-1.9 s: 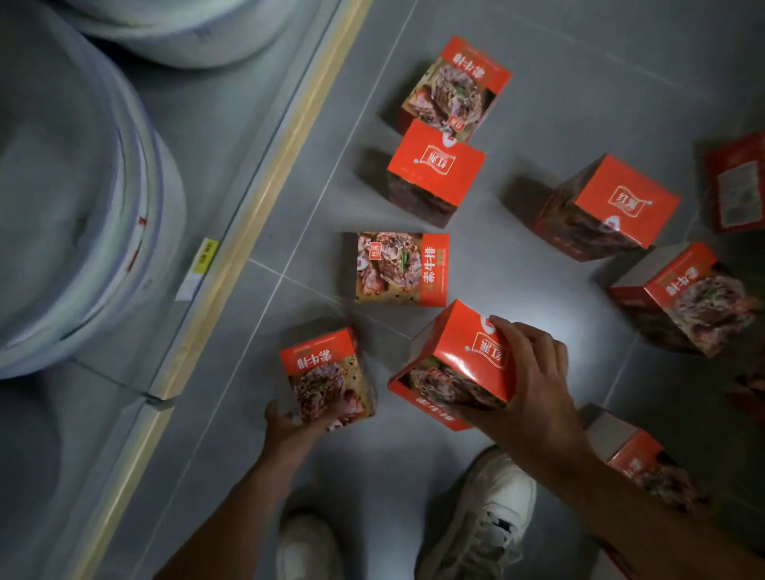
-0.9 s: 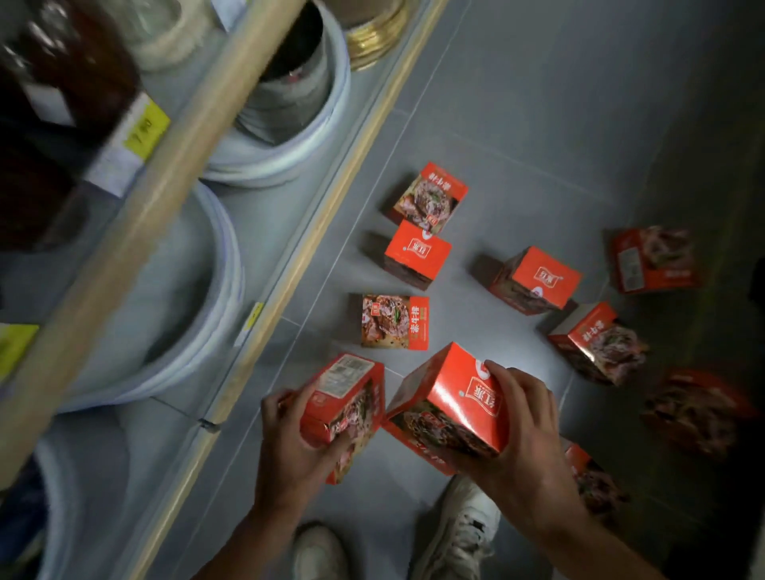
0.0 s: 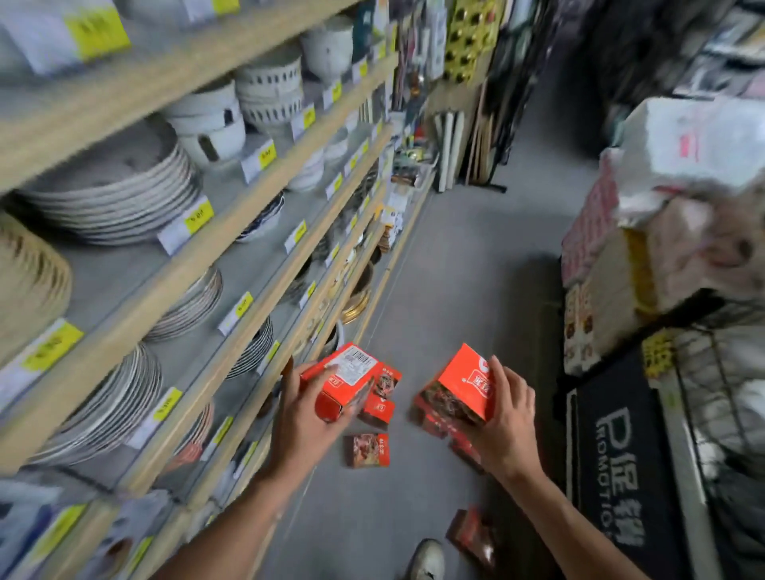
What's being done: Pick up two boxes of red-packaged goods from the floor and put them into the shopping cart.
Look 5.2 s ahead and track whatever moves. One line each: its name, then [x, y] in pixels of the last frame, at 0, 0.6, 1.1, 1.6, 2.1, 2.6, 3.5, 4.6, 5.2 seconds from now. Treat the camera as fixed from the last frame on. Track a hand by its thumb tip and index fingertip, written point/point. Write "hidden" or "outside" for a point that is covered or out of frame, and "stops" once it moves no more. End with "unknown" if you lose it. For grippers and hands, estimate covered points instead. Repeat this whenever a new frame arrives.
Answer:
red snack box: [342, 380] [262, 407] outside hidden hidden hidden hidden hidden hidden
red snack box: [458, 390] [407, 379] [188, 572] hidden hidden hidden hidden outside hidden
left hand: [354, 411]/[337, 370] [285, 445]/[244, 389] outside unknown
right hand: [444, 422]/[494, 363] [414, 435]/[440, 348] outside/[171, 542] unknown

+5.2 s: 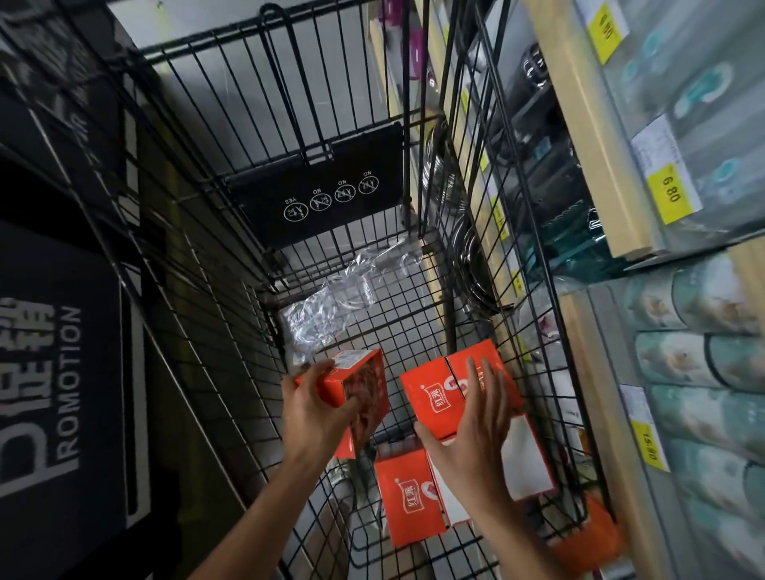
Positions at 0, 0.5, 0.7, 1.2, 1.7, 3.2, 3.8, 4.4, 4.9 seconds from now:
red snack box: [353, 398] [385, 425] [394, 417] [396, 424] [396, 424] hidden hidden hidden hidden
left hand: [361, 396]/[331, 358] [397, 397]/[362, 378] [410, 411]/[378, 377] [406, 401]/[373, 347] [452, 320]/outside unknown
right hand: [418, 422]/[477, 361] [456, 409]/[506, 358] [459, 418]/[506, 368] [468, 396]/[515, 330] [595, 314]/[720, 6] unknown

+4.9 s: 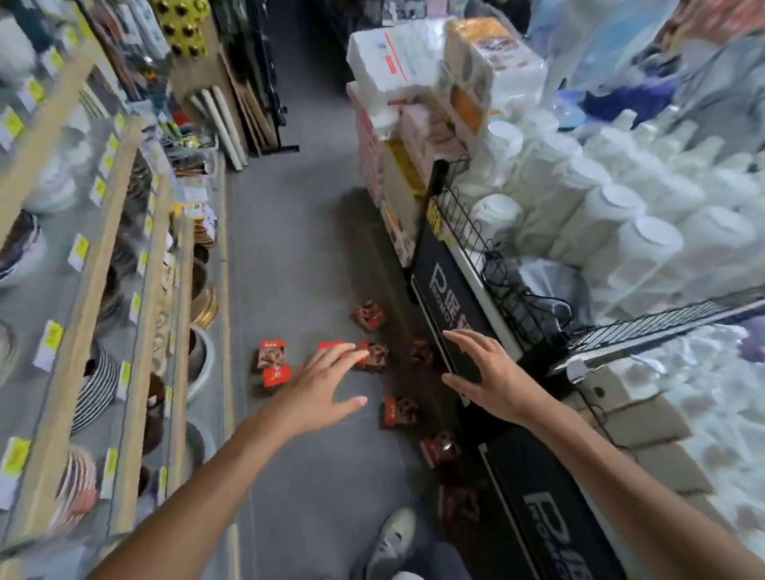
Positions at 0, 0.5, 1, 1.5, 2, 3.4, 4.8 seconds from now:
red snack box: [400, 411] [400, 411] [400, 411] [400, 411] [400, 411] [406, 414] [436, 275]
red snack box: [440, 448] [440, 448] [440, 448] [440, 448] [441, 446] [433, 436] [488, 322]
left hand: [366, 396]/[366, 349] [417, 352]/[418, 318] [416, 374]/[411, 363] [400, 409]/[399, 396] [388, 415]/[386, 403] [407, 420]/[395, 405] [430, 300]/[428, 258]
right hand: [443, 376]/[446, 330] [481, 358]/[486, 328] [456, 407]/[467, 388] [440, 444]/[458, 437] [437, 449]/[459, 450] [426, 448]/[446, 439] [475, 345]/[506, 319]

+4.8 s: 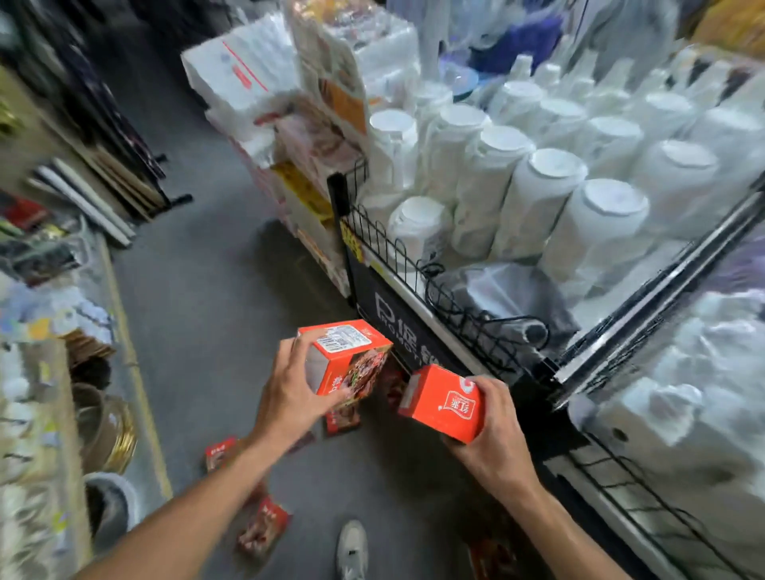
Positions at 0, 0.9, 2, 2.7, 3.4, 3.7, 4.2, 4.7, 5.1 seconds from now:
red snack box: [345, 358] [414, 354] hidden hidden hidden hidden hidden hidden hidden
red snack box: [442, 403] [644, 488] hidden hidden hidden hidden hidden hidden hidden
left hand: [351, 396]/[326, 337] [405, 411]/[400, 298] unknown
right hand: [437, 440]/[466, 384] [599, 554]/[752, 463] unknown

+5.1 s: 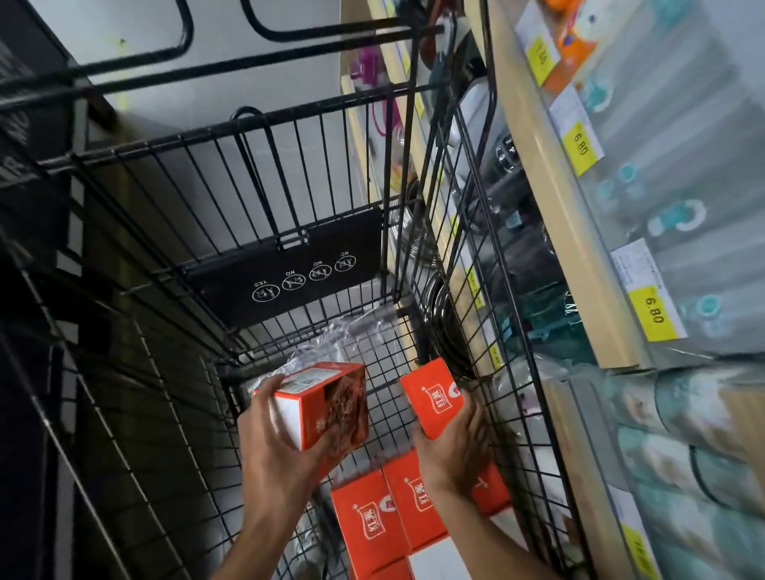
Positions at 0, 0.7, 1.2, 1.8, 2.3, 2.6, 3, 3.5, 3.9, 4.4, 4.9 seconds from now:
red snack box: [320, 408] [369, 411] [396, 414] [389, 427] [389, 427] [389, 427] [389, 427] hidden hidden hidden hidden
left hand: [339, 441]/[292, 378] [400, 416]/[349, 383] [411, 417]/[374, 374] [388, 422]/[366, 360] unknown
right hand: [407, 427]/[464, 392] [434, 435]/[488, 383] [438, 438]/[487, 385] [431, 420]/[443, 351] unknown

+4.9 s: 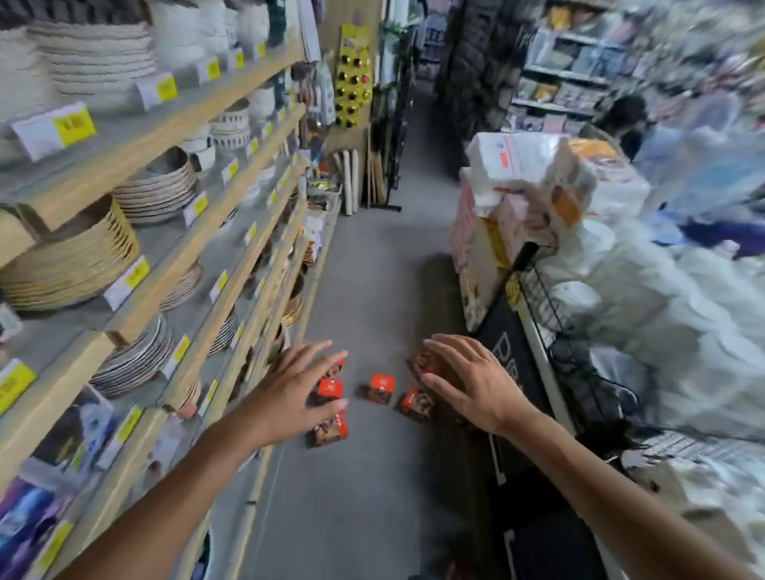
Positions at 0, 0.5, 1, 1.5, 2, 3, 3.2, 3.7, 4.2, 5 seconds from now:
red snack box: [330, 428] [330, 428] [330, 428] [330, 428] [330, 428] [330, 428] [330, 428] [331, 428] [334, 428] [329, 372]
red snack box: [381, 387] [381, 387] [381, 387] [381, 387] [381, 387] [379, 383] [376, 384] [375, 392] [373, 396] [369, 343]
left hand: [344, 399]/[345, 349] [382, 338]/[379, 304] [396, 307]/[390, 282] [372, 318]/[364, 311] [362, 375]/[353, 369] [348, 417]/[337, 418] [346, 412]/[331, 420] [338, 416]/[322, 450] [336, 425]/[323, 433] [338, 363]/[309, 370]
right hand: [427, 374]/[428, 342] [454, 324]/[456, 301] [455, 273]/[453, 261] [423, 288]/[424, 279] [391, 358]/[389, 342] [381, 390]/[374, 373] [377, 389]/[371, 372] [375, 397]/[370, 382] [375, 402]/[369, 386] [371, 345]/[366, 330]

